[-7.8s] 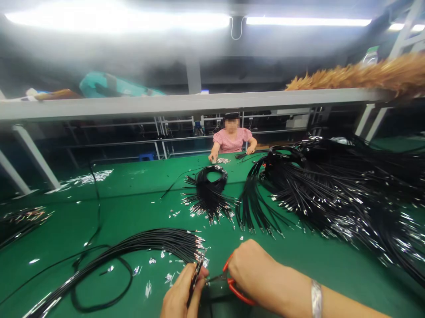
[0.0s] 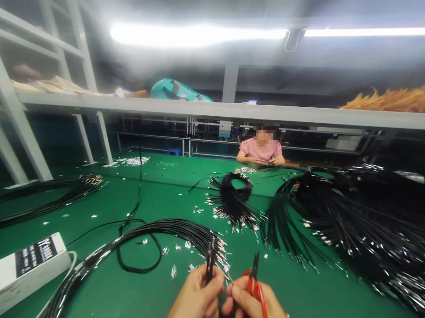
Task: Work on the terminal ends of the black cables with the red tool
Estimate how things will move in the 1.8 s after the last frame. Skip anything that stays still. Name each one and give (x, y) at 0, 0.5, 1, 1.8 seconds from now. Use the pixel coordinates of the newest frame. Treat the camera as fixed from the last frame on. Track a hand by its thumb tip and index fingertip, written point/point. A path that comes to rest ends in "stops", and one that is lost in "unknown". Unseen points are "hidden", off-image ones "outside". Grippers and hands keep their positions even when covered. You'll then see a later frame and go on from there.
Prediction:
small bunch of black cables: (211, 269) (209, 271) (215, 273) (220, 278)
left hand: (225, 271)/(222, 282) (232, 279)/(225, 282) (233, 279)/(228, 287) (238, 285)/(231, 288)

